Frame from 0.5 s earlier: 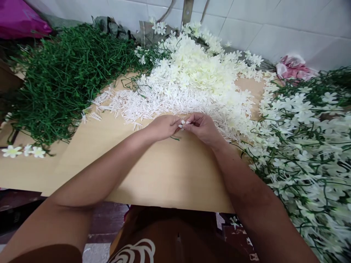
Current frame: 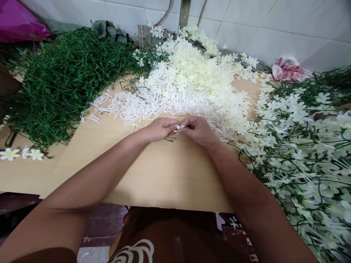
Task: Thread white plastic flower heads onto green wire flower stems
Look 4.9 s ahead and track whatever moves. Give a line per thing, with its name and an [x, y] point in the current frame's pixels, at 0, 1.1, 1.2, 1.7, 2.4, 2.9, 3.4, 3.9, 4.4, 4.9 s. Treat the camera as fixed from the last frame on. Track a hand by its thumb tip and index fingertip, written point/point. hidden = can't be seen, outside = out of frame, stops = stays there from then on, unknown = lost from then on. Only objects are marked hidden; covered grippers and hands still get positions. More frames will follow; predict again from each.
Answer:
green wire stem: [169, 140] [171, 140] [172, 139] [171, 138] [163, 140] [154, 136] stops
left hand: [183, 127]/[173, 133] [186, 127]/[173, 133] [187, 126]/[173, 133] [189, 124]/[175, 133] [173, 130]/[169, 136] [159, 119]/[159, 121] [179, 104]/[181, 106] [201, 94]/[197, 94] [191, 100]/[186, 100] [188, 106]/[184, 106]
right hand: [175, 132]/[183, 130] [172, 133]/[182, 129] [173, 131]/[183, 128] [176, 129]/[184, 127] [194, 119]/[196, 118] [182, 119]/[179, 119] [214, 96]/[210, 95] [240, 89]/[244, 92] [197, 105]/[200, 106] [194, 110]/[192, 114]

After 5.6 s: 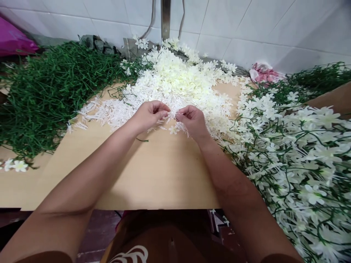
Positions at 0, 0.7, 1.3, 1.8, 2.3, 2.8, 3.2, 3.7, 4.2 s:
green wire stem: [142, 140] [138, 135] [134, 129] [148, 147] [149, 148] [148, 149] [149, 148] [146, 146] [149, 147]
white plastic flower head: hidden hidden [124, 137] [155, 149] [156, 151] [154, 152] [154, 152] [152, 151] [155, 151]
white plastic flower head: [172, 115] [171, 123] [164, 127] [161, 127] [160, 128] [160, 132] stops
left hand: [169, 113]/[169, 112] [145, 142]/[146, 142] [142, 113]/[144, 112] [159, 130]/[157, 136] [161, 132]/[156, 139] [162, 133]/[157, 140] [163, 133]/[155, 140] [163, 133]/[154, 139] [164, 135]/[157, 140]
right hand: [173, 114]/[178, 114] [167, 121]/[173, 121] [162, 127]/[166, 126] [159, 128]/[165, 128] [156, 131]/[165, 130] [155, 137]/[164, 133] [153, 139]/[165, 135] stops

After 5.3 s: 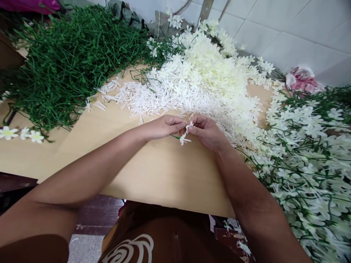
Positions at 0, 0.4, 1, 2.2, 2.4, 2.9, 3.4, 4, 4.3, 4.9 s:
left hand: [194, 127]/[183, 134] [194, 130]/[183, 139] [192, 130]/[179, 137] [190, 129]/[187, 138] [190, 130]/[187, 138] [187, 129]/[186, 137] [177, 85]/[177, 89] [185, 105]/[183, 102] [183, 106]/[183, 102] [188, 106]/[183, 105]
right hand: [187, 131]/[189, 127] [187, 135]/[189, 130] [184, 137]/[189, 132] outside/[297, 86] [192, 99]/[195, 102] [193, 97]/[196, 98] [195, 105]/[198, 105] [190, 103]/[191, 104] [188, 105]/[189, 107] [184, 107]/[188, 108]

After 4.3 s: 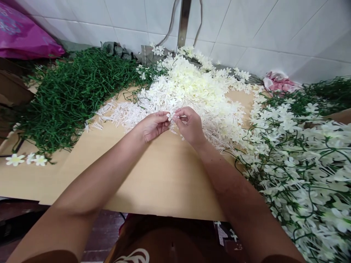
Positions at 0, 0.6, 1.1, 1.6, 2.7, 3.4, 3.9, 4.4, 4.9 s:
green wire stem: hidden hidden hidden [131, 81] [161, 140] [162, 143] stops
white plastic flower head: [171, 116] [169, 119] [176, 115] [181, 115] [168, 125] [167, 130] [167, 131] [167, 129] [165, 129]
left hand: [170, 118]/[169, 115] [173, 118]/[169, 117] [137, 106]/[139, 107] [125, 68]/[123, 71] [172, 125]/[166, 134] [172, 127]/[164, 136] [172, 129]/[167, 136] [169, 128]/[164, 134] [173, 129]/[166, 134]
right hand: [173, 117]/[175, 118] [170, 119]/[174, 119] [171, 117]/[175, 115] [175, 113]/[181, 113] [166, 127]/[174, 125] [163, 135]/[174, 132] [163, 134]/[173, 132] [165, 131]/[173, 130] [164, 129]/[173, 129]

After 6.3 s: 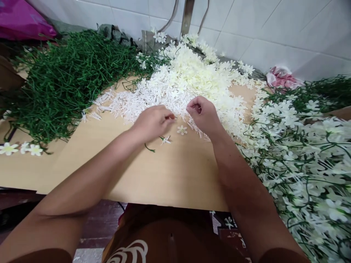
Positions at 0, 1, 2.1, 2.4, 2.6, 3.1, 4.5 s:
green wire stem: [149, 148] [158, 131] [154, 127] [158, 127] [161, 127] [159, 134] [158, 141]
white plastic flower head: [166, 140] [163, 137] [164, 137] [164, 141] [165, 140] [177, 130] [170, 145]
white plastic flower head: [182, 130] [172, 113] [176, 118] [176, 117] [177, 117] [175, 118] [167, 128]
left hand: [173, 120]/[174, 121] [177, 115]/[171, 113] [147, 135]/[150, 133] [148, 136]/[149, 139] [151, 137]/[156, 137] [167, 119]/[161, 118] [171, 129]/[165, 128]
right hand: [186, 109]/[188, 110] [177, 114]/[178, 116] [171, 118]/[179, 118] [170, 120]/[178, 120] [172, 119]/[179, 119] [173, 118]/[177, 119] [164, 130]/[173, 129]

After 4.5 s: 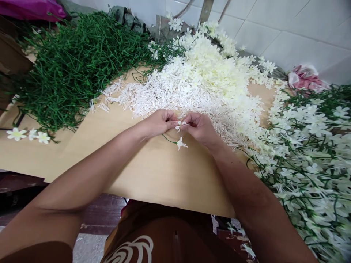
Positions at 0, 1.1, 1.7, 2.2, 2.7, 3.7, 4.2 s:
green wire stem: [167, 139] [168, 140] [170, 141] [178, 138] hidden hidden hidden
white plastic flower head: [180, 144] [179, 146] [180, 146] [193, 141] hidden hidden hidden
white plastic flower head: [179, 126] [182, 126] [180, 127] [187, 124] hidden hidden hidden
left hand: [182, 127]/[176, 126] [181, 124]/[174, 131] [181, 123]/[176, 131] [187, 117]/[180, 128] [183, 118]/[184, 125] [181, 124]/[184, 127] [182, 124]/[185, 128]
right hand: [175, 128]/[184, 127] [179, 129]/[186, 127] [174, 130]/[183, 128] [185, 126]/[193, 123] unknown

